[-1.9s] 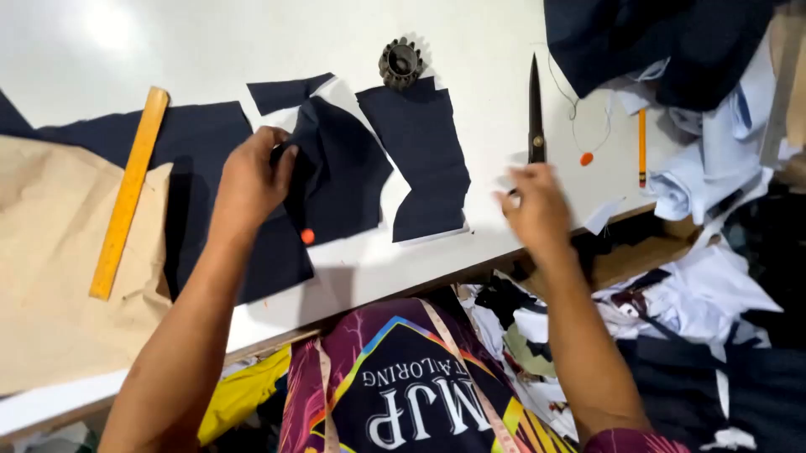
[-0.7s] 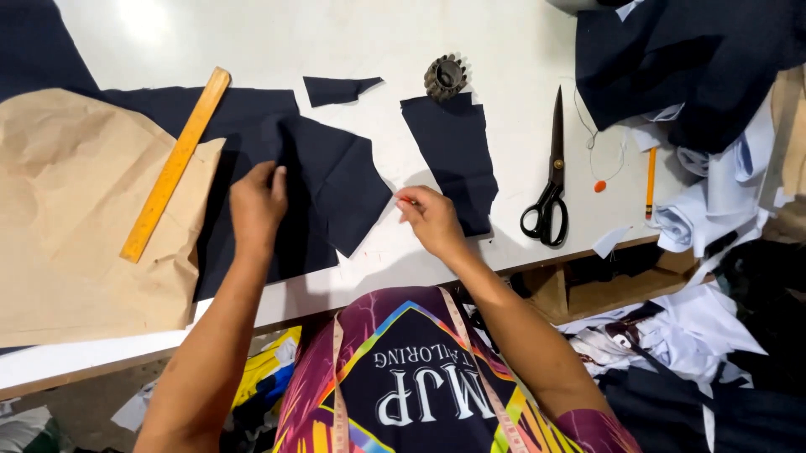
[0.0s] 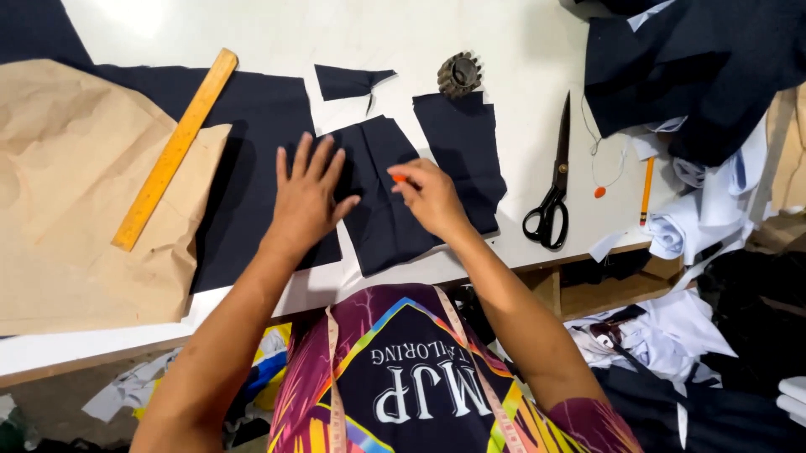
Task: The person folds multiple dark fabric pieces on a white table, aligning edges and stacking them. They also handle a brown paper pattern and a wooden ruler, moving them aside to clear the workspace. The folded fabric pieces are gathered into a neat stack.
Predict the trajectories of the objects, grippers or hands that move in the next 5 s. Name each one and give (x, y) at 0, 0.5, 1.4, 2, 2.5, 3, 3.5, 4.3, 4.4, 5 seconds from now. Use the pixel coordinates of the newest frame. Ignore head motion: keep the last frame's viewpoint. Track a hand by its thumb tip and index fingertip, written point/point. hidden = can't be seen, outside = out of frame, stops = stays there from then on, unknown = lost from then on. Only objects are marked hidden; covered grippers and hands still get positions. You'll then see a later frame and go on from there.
orange tailor's chalk: (399, 177) (426, 183) (471, 191) hidden hidden hidden hidden hidden hidden hidden
small chalk-marked navy fabric piece: (382, 195) (382, 195) (382, 194) (395, 229) (404, 222) (440, 207) (640, 121) (575, 153) stops
notched navy fabric offcut: (466, 154) (466, 154) (466, 154) (466, 154) (466, 154) (433, 155) (517, 198) hidden hidden hidden
small triangular navy scrap: (349, 82) (349, 82) (349, 82) (349, 82) (349, 82) (388, 128) hidden hidden hidden hidden
large navy fabric sheet: (246, 138) (246, 138) (246, 138) (246, 138) (183, 134) (218, 119) stops
left hand: (355, 200)/(343, 154) (352, 202)/(337, 143) (336, 152)/(326, 144) (389, 208)/(380, 200) (188, 158)/(154, 120) (390, 179)/(383, 129) (508, 246)/(529, 188) outside outside outside
right hand: (402, 184)/(389, 171) (371, 187)/(372, 187) (478, 185)/(471, 181) (404, 199)/(399, 191) (440, 209)/(439, 206) (506, 185)/(517, 171) (673, 147)/(681, 140) (594, 188)/(593, 173) stops

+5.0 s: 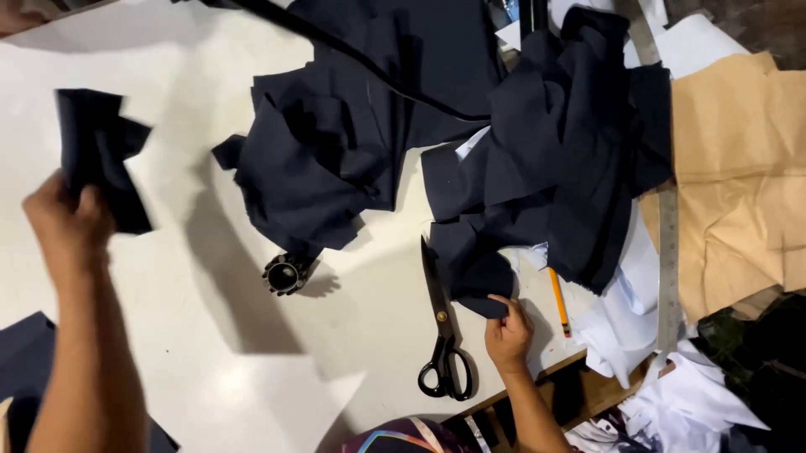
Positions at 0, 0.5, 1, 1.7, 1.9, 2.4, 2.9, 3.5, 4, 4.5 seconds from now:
metal gear weight: (285, 273) (285, 273) (285, 273) (285, 273) (285, 273) (285, 273) (285, 273) (371, 262) (432, 214) (432, 214)
small chalk-marked navy fabric piece: (475, 271) (472, 268) (474, 271) (475, 265) (446, 277) (428, 262) (452, 244) (459, 249) (471, 240) (418, 303)
long ragged navy fabric remnant: (296, 170) (297, 160) (185, 223) (3, 251) outside outside outside (41, 239) stops
navy fabric sleeve pieces: (365, 132) (355, 109) (284, 158) (269, 162) (269, 162) (269, 162) (269, 162) (269, 162) (314, 261) (287, 294)
left hand: (89, 194)/(80, 205) (265, 212)/(272, 174) (149, 248)/(141, 201) outside (202, 260)/(177, 225) outside (84, 266)/(90, 271) (351, 294)/(327, 248) (321, 349)/(318, 309) (203, 371)/(215, 361)
right hand: (499, 308)/(491, 298) (499, 305)/(490, 299) (500, 306)/(491, 302) (503, 305)/(496, 298) (458, 324)/(443, 314) (425, 313)/(407, 307) (451, 294)/(438, 285) (477, 294)/(465, 285) (423, 256)/(421, 250) (377, 335)/(360, 337)

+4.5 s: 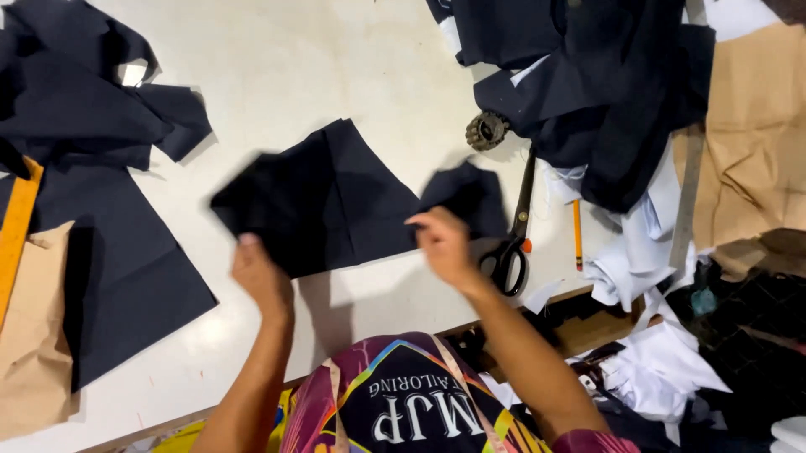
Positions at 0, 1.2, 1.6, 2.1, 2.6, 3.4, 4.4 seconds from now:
small chalk-marked navy fabric piece: (463, 201) (297, 226) (313, 231) (308, 310) stops
navy fabric sleeve pieces: (321, 201) (326, 260) stops
long navy panel with chalk X: (504, 31) (504, 31) (504, 31) (504, 31) outside (288, 193) (263, 239)
left hand: (245, 241)/(254, 238) (217, 309)/(212, 291) (255, 249)/(246, 248) (280, 269)/(275, 245) (330, 272)/(326, 238) (223, 236)/(231, 241) (290, 321)/(297, 317)
right hand: (420, 227)/(407, 223) (399, 273)/(393, 254) (387, 269)/(386, 250) (430, 137)/(433, 120) (465, 9)/(469, 21) (327, 185)/(322, 175) (303, 347)/(303, 336)

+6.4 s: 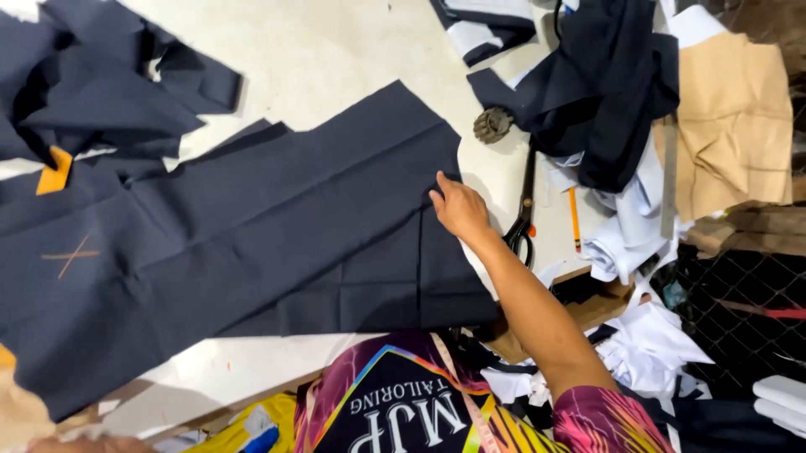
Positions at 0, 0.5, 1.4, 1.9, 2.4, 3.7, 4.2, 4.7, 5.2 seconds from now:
navy fabric sleeve pieces: (435, 289) (435, 289) (435, 289) (435, 289) hidden (404, 275) (216, 225) (280, 222) (280, 222)
navy panel with white strip: (485, 25) outside outside (243, 21) (264, 143) (390, 264) stops
right hand: (432, 193)/(437, 174) (470, 31)/(469, 16) outside outside (447, 120)/(455, 136) (401, 260)/(388, 256) (298, 164)/(317, 144) (386, 218)/(397, 184) (453, 213)/(462, 190)

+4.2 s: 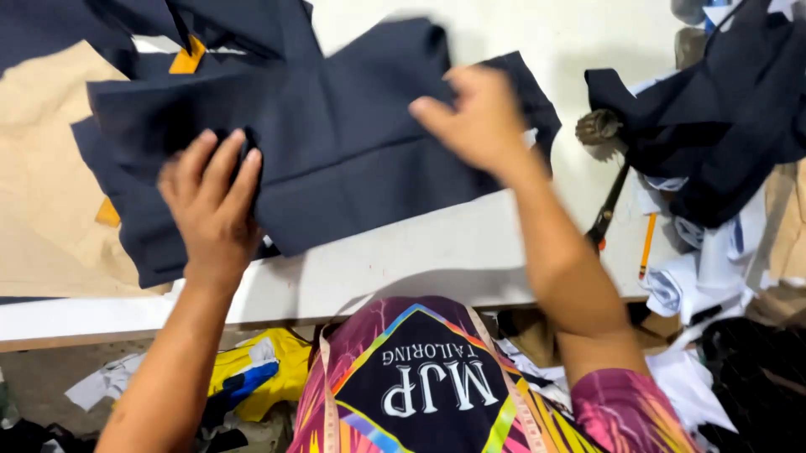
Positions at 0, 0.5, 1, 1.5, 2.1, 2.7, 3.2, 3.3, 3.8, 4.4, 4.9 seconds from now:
long ragged navy fabric remnant: (227, 28) (227, 28) (227, 28) outside (436, 133) (417, 203) (334, 138) (336, 147) (367, 155) (418, 179) (417, 181)
navy fabric sleeve pieces: (327, 145) (376, 185) stops
left hand: (260, 183)/(265, 155) (382, 198)/(380, 165) (389, 163)/(367, 115) outside (400, 125)/(413, 84) (366, 238)/(398, 207) (231, 145)/(224, 146) (227, 150)/(223, 152) (252, 162)/(245, 175) (393, 214)/(396, 177) (394, 215)/(397, 175)
right hand: (419, 108)/(441, 94) (460, 191)/(481, 160) (526, 206)/(542, 185) (524, 223)/(538, 211) (515, 212)/(522, 203) (490, 145)/(489, 142) (736, 37)/(717, 37) (751, 44)/(720, 67) outside/(752, 108) (531, 71)/(544, 29) (559, 52)/(566, 49)

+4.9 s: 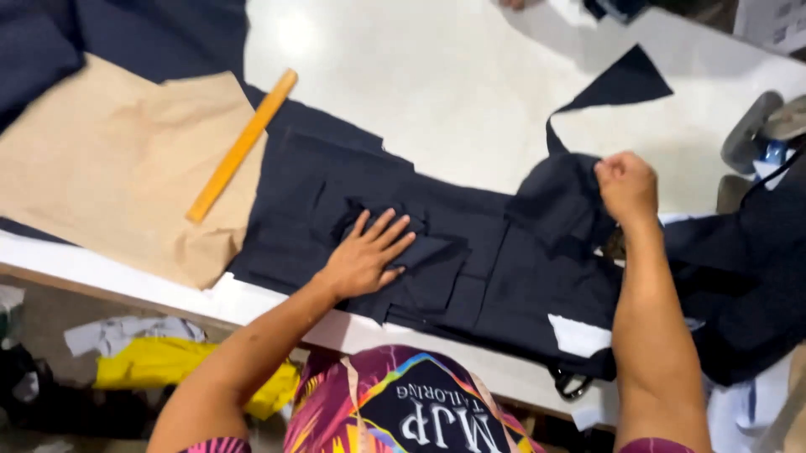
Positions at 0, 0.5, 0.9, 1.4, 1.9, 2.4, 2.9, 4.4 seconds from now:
long ragged navy fabric remnant: (435, 245) (423, 244) stops
brown paper pattern: (132, 170) (132, 170) (134, 173) (147, 200) (171, 204) (178, 209) (195, 181) (433, 104)
yellow wooden ruler: (242, 146) (242, 146) (242, 146) (242, 146) (241, 170) (251, 210) (190, 60) (456, 115)
large navy fabric sheet: (126, 38) (126, 38) (126, 38) (126, 38) (126, 38) (126, 38) (126, 38) (145, 126)
left hand: (402, 271)/(415, 236) (360, 272)/(366, 220) (184, 236)/(174, 199) (116, 229)/(61, 201) (92, 206)/(82, 201) (54, 198)/(118, 186) (154, 194)/(160, 182) (29, 187)/(3, 158)
right hand: (597, 167)/(604, 166) (393, 246)/(405, 234) (416, 251)/(427, 241) (268, 232)/(268, 211) (221, 195)/(240, 197) (247, 238)/(254, 235) (210, 182)/(206, 184) (170, 266)/(187, 197)

